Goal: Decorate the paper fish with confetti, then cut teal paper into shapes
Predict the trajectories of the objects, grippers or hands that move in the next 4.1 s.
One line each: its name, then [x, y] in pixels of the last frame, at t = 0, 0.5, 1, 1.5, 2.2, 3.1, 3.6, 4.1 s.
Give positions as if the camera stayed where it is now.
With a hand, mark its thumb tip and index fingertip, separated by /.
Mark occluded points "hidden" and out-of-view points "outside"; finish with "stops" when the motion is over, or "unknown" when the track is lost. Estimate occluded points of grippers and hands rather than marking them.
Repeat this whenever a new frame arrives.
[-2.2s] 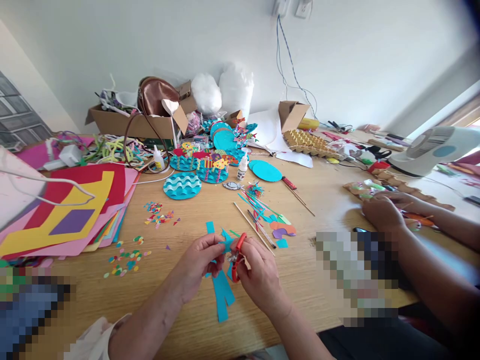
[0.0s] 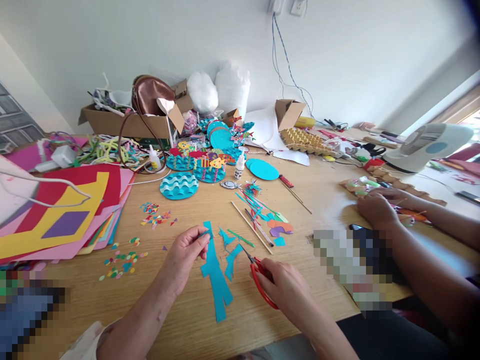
red-handled scissors: [259, 274] [270, 280] [270, 282] stops
small teal paper cutout: [207, 235] [207, 240] [235, 261] [278, 241] stops
pointed teal paper scrap: [226, 238] [226, 238] [226, 238] [226, 238] [226, 238] [219, 237] [217, 234] [202, 247]
left hand: [212, 235]/[212, 239] [212, 243]/[210, 237] [232, 267]/[231, 249] [208, 255]/[212, 257] [200, 248]/[207, 247] [199, 249]/[208, 250] [201, 251]/[209, 251] [212, 248]/[215, 239]
right hand: [255, 266]/[261, 282] [269, 272]/[270, 279] [247, 259]/[243, 264] [280, 239]/[273, 236] [230, 238]/[228, 232] [230, 235]/[228, 236] [230, 235]/[228, 235] [219, 240]/[225, 240]

